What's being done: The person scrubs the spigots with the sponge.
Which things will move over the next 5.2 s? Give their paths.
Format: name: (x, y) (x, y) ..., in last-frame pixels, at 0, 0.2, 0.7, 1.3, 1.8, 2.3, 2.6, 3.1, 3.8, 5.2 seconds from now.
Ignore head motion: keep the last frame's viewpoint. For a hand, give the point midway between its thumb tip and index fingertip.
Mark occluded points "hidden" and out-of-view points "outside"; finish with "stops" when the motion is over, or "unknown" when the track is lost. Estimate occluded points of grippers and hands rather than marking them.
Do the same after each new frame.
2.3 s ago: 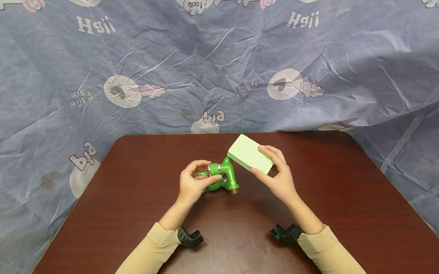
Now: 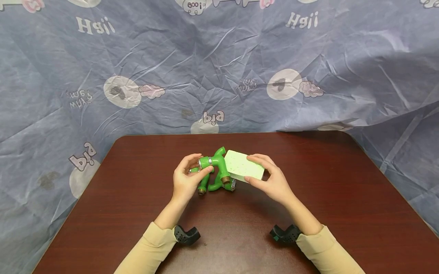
light green sponge: (244, 166) (244, 168) (244, 167) (247, 162) (254, 153) (251, 155) (251, 154) (238, 166) (237, 175) (245, 165)
right hand: (252, 169) (250, 169) (251, 169) (255, 164) (265, 156) (262, 159) (262, 159) (250, 172) (248, 178) (257, 169)

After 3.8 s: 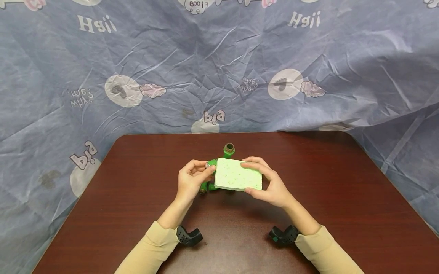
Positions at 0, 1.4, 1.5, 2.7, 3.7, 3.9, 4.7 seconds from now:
light green sponge: (238, 175) (246, 164) (250, 159) (251, 161) (243, 162) (240, 165) (245, 160)
right hand: (249, 178) (258, 169) (260, 164) (261, 162) (253, 166) (249, 169) (255, 163)

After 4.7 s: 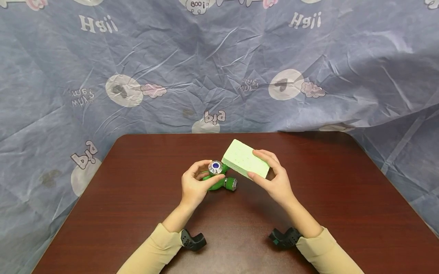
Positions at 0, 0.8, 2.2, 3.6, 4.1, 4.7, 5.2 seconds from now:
light green sponge: (246, 160) (239, 166) (244, 164) (241, 170) (241, 167) (246, 165) (257, 155)
green spigot: (219, 169) (219, 176) (217, 169) (211, 167) (211, 166) (210, 166) (203, 158)
left hand: (222, 169) (227, 173) (219, 165) (216, 165) (215, 164) (211, 162) (200, 156)
right hand: (256, 164) (252, 168) (254, 167) (251, 172) (253, 169) (256, 168) (266, 159)

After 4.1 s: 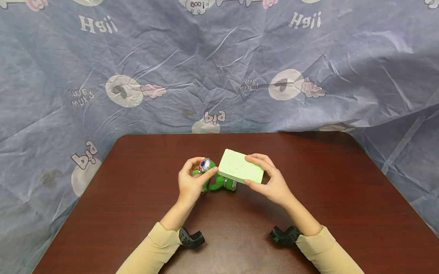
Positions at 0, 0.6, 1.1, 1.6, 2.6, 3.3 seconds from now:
light green sponge: (241, 167) (246, 165) (257, 155) (264, 153) (268, 163) (269, 167)
green spigot: (211, 167) (209, 166) (203, 158) (191, 152) (177, 164) (177, 170)
left hand: (215, 164) (211, 162) (200, 156) (187, 155) (173, 166) (174, 170)
right hand: (253, 169) (256, 169) (266, 159) (275, 155) (276, 163) (277, 165)

